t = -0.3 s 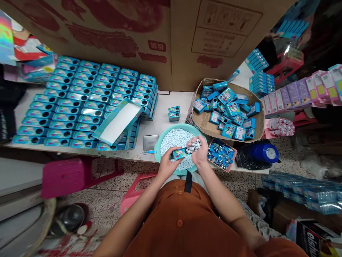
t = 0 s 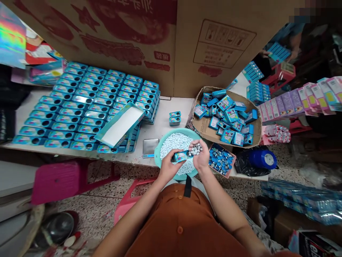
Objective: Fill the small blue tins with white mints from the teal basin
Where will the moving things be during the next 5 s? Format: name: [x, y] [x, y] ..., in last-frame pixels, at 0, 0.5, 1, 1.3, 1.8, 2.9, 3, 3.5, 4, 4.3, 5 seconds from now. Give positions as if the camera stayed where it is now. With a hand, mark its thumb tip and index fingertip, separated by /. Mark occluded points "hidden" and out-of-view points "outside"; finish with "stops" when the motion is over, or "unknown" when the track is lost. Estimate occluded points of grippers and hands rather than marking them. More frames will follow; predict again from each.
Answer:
small blue tin: [181, 156] [183, 157] [186, 157] [186, 156] [185, 156] [177, 151] [178, 151] [176, 153] [162, 132] [166, 126] [171, 125]
left hand: [185, 161]/[183, 152] [188, 160]/[184, 152] [190, 160]/[186, 152] [192, 159]/[187, 152] [189, 158]/[186, 151] [178, 153]/[178, 144] [179, 154]/[179, 145] [178, 155]/[179, 147] [164, 135]/[161, 128] [165, 128]/[166, 122] [190, 119]/[189, 108]
right hand: [200, 139]/[195, 144] [202, 138]/[198, 150] [208, 137]/[201, 148] [209, 138]/[202, 148] [204, 140]/[197, 148] [190, 144]/[188, 137] [190, 144]/[185, 140] [185, 147]/[184, 144] [193, 159]/[190, 155] [195, 157]/[192, 154] [194, 153]/[191, 153]

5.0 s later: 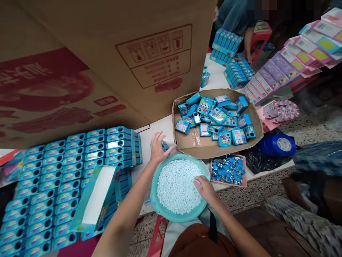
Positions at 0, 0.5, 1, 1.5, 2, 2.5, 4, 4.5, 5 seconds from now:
small blue tin: [183, 126] [183, 124] [184, 130] [152, 211] [153, 212] [154, 215] [169, 211] [179, 202] [182, 212]
handful of white mints: hidden hidden hidden hidden hidden hidden [180, 190] [180, 210] [180, 251]
left hand: [173, 146]/[166, 136] [195, 126]/[185, 122] [189, 136]/[183, 126] [149, 215]/[146, 205] [155, 222]/[149, 211] [155, 226]/[150, 214] [169, 217]/[172, 201] [183, 210]/[180, 193] [183, 219]/[182, 205]
right hand: [195, 181]/[193, 180] [194, 183]/[192, 180] [192, 182]/[190, 177] [172, 170]/[171, 166] [170, 187]/[174, 185] unknown

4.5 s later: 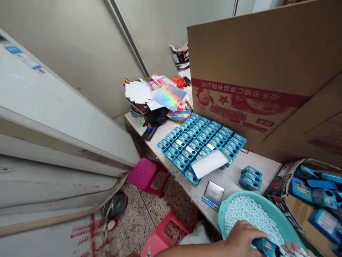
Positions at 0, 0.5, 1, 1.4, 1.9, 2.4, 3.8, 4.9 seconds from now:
small blue tin: [267, 247] outside outside outside [272, 248] [274, 247] [268, 252] [243, 222]
left hand: outside/[272, 241] outside outside outside/[285, 255] outside/[276, 242] outside/[278, 243] outside/[273, 245] [244, 231]/[242, 218]

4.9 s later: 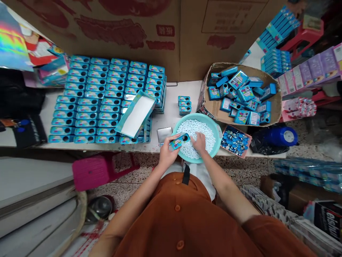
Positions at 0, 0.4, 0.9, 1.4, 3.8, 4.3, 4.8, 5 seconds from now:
small blue tin: [179, 141] [183, 141] [193, 142] [197, 140] hidden [173, 114] stops
small blue tin: [246, 94] [246, 94] [246, 94] [246, 94] [245, 92] [248, 92] [189, 130] [183, 138]
left hand: [181, 146]/[177, 140] [185, 145]/[182, 138] [193, 147]/[195, 139] [198, 143]/[199, 136] [250, 93]/[236, 86] [249, 98]/[245, 92] [194, 134]/[189, 126] [188, 142]/[183, 134]
right hand: [192, 137]/[196, 133] [195, 137]/[193, 142] [219, 123]/[211, 131] [220, 119]/[214, 129] unknown

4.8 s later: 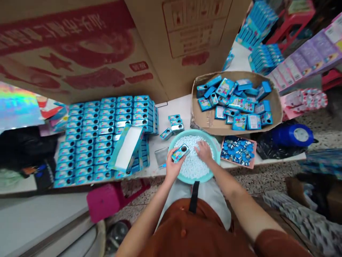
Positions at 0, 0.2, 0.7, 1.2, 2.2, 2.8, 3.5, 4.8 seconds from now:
small blue tin: [180, 153] [174, 168] [174, 176] [174, 176] [179, 176] [181, 173] stops
left hand: [185, 157]/[179, 150] [180, 167]/[174, 159] [178, 171]/[173, 163] [179, 172]/[176, 162] [184, 171]/[188, 161] [189, 170]/[188, 160] [189, 168]/[189, 158] [191, 169]/[192, 159]
right hand: [195, 147]/[196, 143] [193, 149]/[192, 150] unknown

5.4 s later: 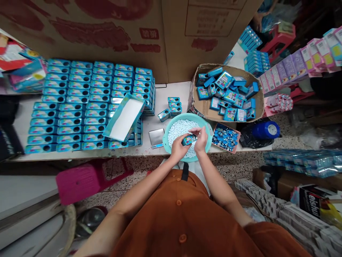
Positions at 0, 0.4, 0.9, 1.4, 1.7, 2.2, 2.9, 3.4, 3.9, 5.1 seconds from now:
small blue tin: [189, 140] [188, 138] [182, 138] [174, 139] [177, 140] [182, 145] [183, 142] [187, 142] [182, 140] [165, 109]
left hand: [190, 143]/[190, 134] [190, 142]/[188, 133] [184, 141]/[182, 134] [177, 142]/[174, 135] [178, 144]/[178, 137] [183, 148]/[187, 140] [185, 146]/[187, 138] [188, 146]/[189, 137] [184, 144]/[182, 137] [166, 112]/[163, 107]
right hand: [205, 126]/[193, 130] [215, 126]/[200, 127] [195, 133]/[193, 133] [183, 137]/[184, 138] [197, 127]/[194, 131] [207, 126]/[199, 133] [205, 126]/[198, 133] [207, 126]/[198, 132] [214, 128]/[208, 133] [200, 136]/[198, 140]

